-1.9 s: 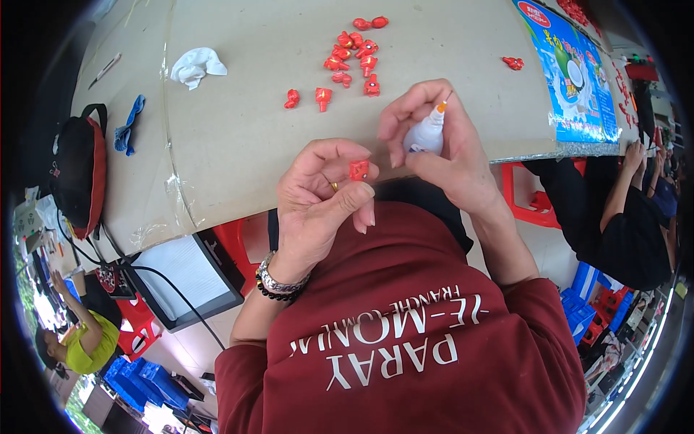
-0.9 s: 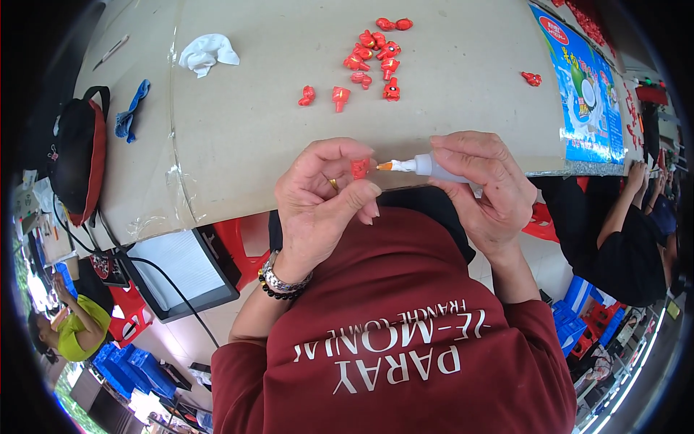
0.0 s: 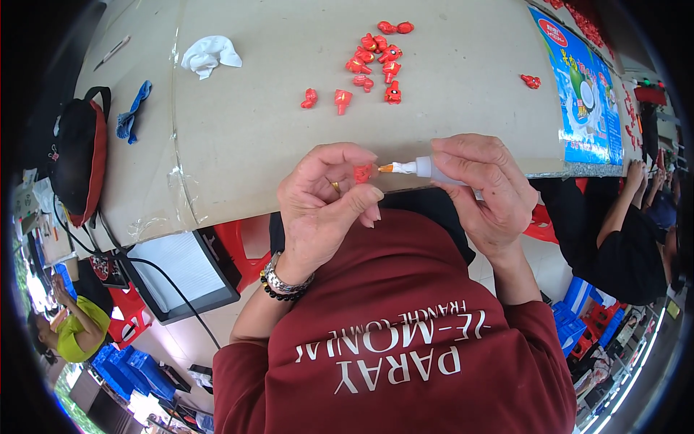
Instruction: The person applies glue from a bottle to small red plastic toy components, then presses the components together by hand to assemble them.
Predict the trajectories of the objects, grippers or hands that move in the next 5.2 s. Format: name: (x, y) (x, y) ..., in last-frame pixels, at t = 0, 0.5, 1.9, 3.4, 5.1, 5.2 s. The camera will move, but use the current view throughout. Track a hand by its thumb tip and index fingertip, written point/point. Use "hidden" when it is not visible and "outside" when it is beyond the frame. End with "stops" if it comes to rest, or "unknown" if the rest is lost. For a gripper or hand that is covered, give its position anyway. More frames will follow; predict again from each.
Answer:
white glue bottle with orange nozzle: (438, 168) (436, 170) (471, 135) (431, 147) stops
red plastic toy figure: (362, 174) (363, 173) (361, 163) (374, 162) stops
left hand: (373, 188)/(367, 155) (374, 187)/(368, 154) (367, 178)/(369, 139) (363, 166)/(361, 156) stops
right hand: (447, 173)/(444, 161) (450, 176)/(446, 161) (442, 150)/(455, 111) (390, 163)/(398, 152) stops

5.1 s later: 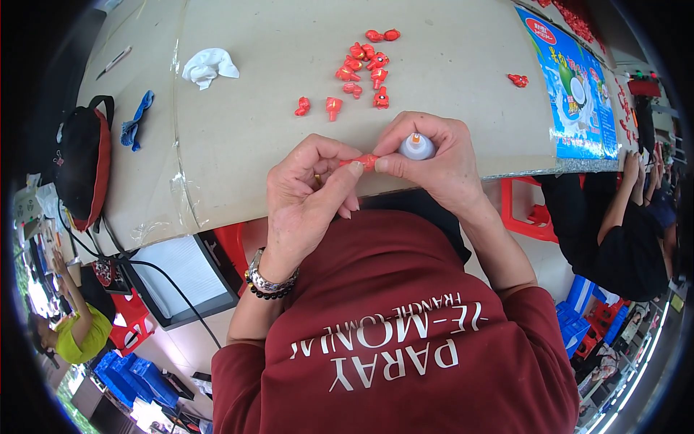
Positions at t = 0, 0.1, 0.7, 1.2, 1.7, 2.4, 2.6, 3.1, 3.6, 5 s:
left hand: (356, 165)/(355, 159) (357, 165)/(356, 158) (342, 150)/(357, 163) (354, 162)/(354, 148) (356, 169)/(355, 153) (340, 150)/(352, 157) (342, 154)/(352, 164) (351, 154)/(353, 159) (353, 162)/(354, 153) (357, 164)/(363, 161)

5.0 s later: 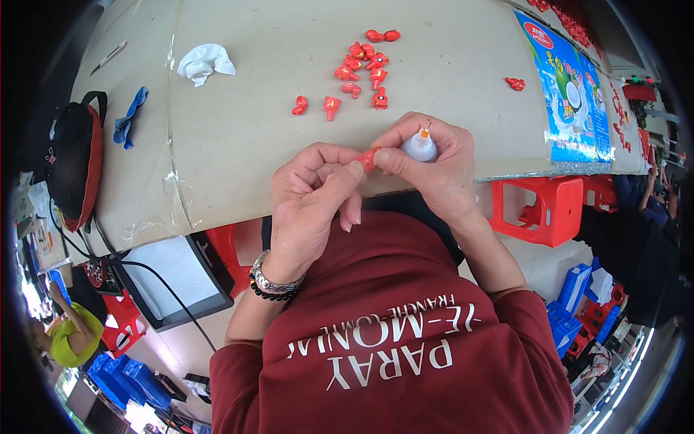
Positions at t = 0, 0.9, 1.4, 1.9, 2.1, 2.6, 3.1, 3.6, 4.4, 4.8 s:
white glue bottle with orange nozzle: (420, 146) (419, 146) (417, 144) (417, 145) (417, 146) (417, 145) (417, 143) (406, 153) (538, 109) (554, 119)
red plastic toy figure: (368, 159) (367, 159) (364, 158) (365, 159) (365, 159) (367, 160) (366, 156) (364, 161) (514, 95) (516, 96)
left hand: (355, 165)/(360, 162) (354, 165)/(358, 164) (350, 163)/(355, 164) (350, 163)/(356, 165) (351, 163)/(358, 164) (351, 162)/(360, 165) (356, 163)/(362, 163) (350, 169)/(354, 166) (290, 138)/(283, 122) (313, 132)/(296, 115)
right hand: (377, 153)/(381, 147) (377, 154)/(379, 146) (376, 152)/(377, 144) (372, 155)/(377, 147) (373, 154)/(377, 148) (374, 152)/(380, 150) (375, 151)/(381, 149) (373, 161)/(378, 159) (518, 100)/(519, 101) (531, 108)/(533, 101)

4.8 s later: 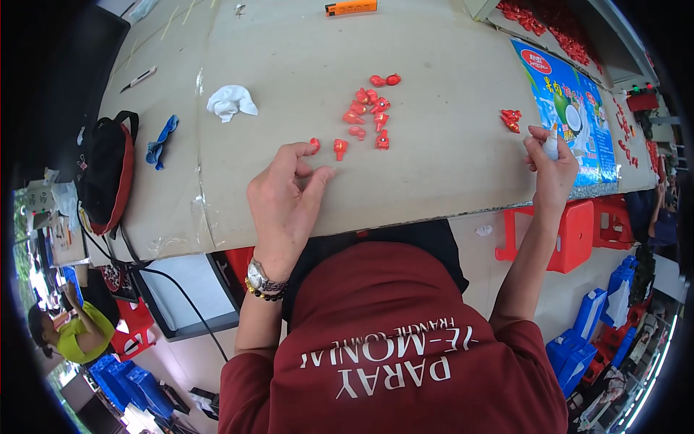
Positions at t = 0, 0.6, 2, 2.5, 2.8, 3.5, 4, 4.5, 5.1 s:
white glue bottle with orange nozzle: (551, 146) (456, 151) (403, 180) (403, 181) (407, 183) (397, 184) (397, 186) stops
red cone-shaped toy part: (340, 148) (343, 147) (342, 180) (344, 180) (339, 179) stops
left hand: (325, 169)/(311, 153) (350, 154)/(336, 143) (343, 182)/(345, 175) (344, 184)/(344, 175) (339, 182)/(343, 173) (339, 183)/(345, 173) (337, 181)/(348, 174) (338, 182)/(348, 174) (332, 183)/(349, 174)
right hand: (528, 138)/(530, 130) (440, 164)/(448, 134) (420, 189)/(417, 176) (429, 194)/(415, 175) (421, 192)/(420, 179) (413, 192)/(412, 179) (412, 196)/(412, 181) (417, 197)/(408, 181) (417, 202)/(408, 186)

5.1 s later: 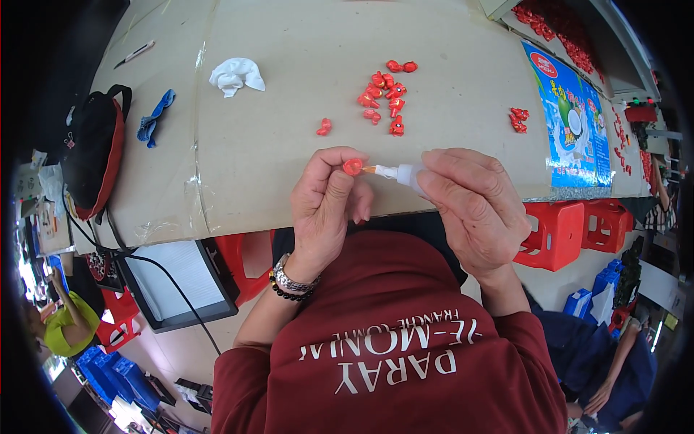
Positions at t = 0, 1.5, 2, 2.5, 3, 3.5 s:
white glue bottle with orange nozzle: (413, 176) (424, 174) (419, 173) (421, 179) (442, 156) (345, 117)
red cone-shaped toy part: (352, 167) (355, 167) (354, 168) (351, 170) (343, 173) (331, 182)
left hand: (345, 166)/(361, 158) (354, 171)/(351, 158) (356, 172)/(349, 158) (357, 171)/(345, 160) (345, 176)/(335, 164) (330, 186)/(324, 172)
right hand: (434, 191)/(431, 173) (437, 184)/(442, 170) (439, 188)/(438, 170) (439, 194)/(438, 176) (433, 169)/(443, 135) (336, 121)/(333, 110)

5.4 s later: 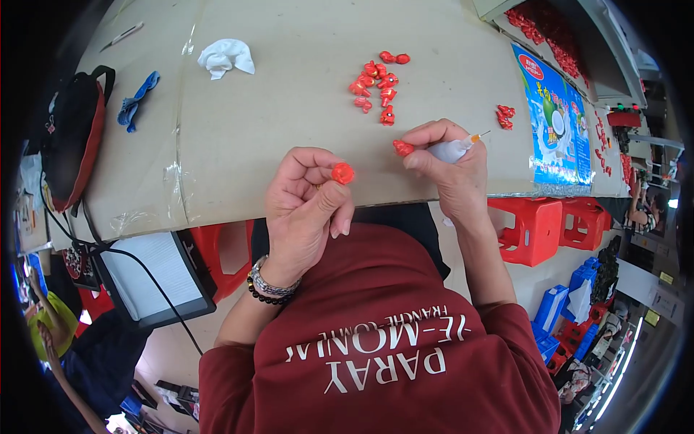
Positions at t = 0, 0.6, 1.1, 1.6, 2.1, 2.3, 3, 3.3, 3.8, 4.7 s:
white glue bottle with orange nozzle: (448, 151) (465, 148) (461, 152) (451, 182) (455, 179) (463, 169) (430, 182) (463, 182) (448, 194) (442, 193)
red cone-shaped toy part: (343, 174) (367, 177) (373, 172) (373, 169) (358, 163) (354, 163) (347, 163) (363, 169) (372, 170) (376, 171)
small red toy head part: (403, 148) (427, 141) (424, 151) (395, 168) (408, 157) (409, 157) (403, 151) (410, 158) (388, 167) (386, 170)
left hand: (338, 179)/(333, 161) (364, 181)/(359, 165) (370, 177)/(367, 161) (371, 179)/(363, 161) (354, 167)/(357, 153) (344, 165)/(358, 156) (340, 166)/(346, 153) (356, 172)/(356, 157) (366, 177)/(364, 164) (370, 177)/(371, 169)
right hand: (405, 158)/(411, 144) (429, 144)/(428, 128) (420, 164)/(433, 138) (395, 183)/(411, 166) (406, 171)/(420, 159) (412, 168)/(421, 156) (423, 162)/(416, 153) (419, 167)/(424, 159) (398, 177)/(405, 166) (398, 177)/(404, 168)

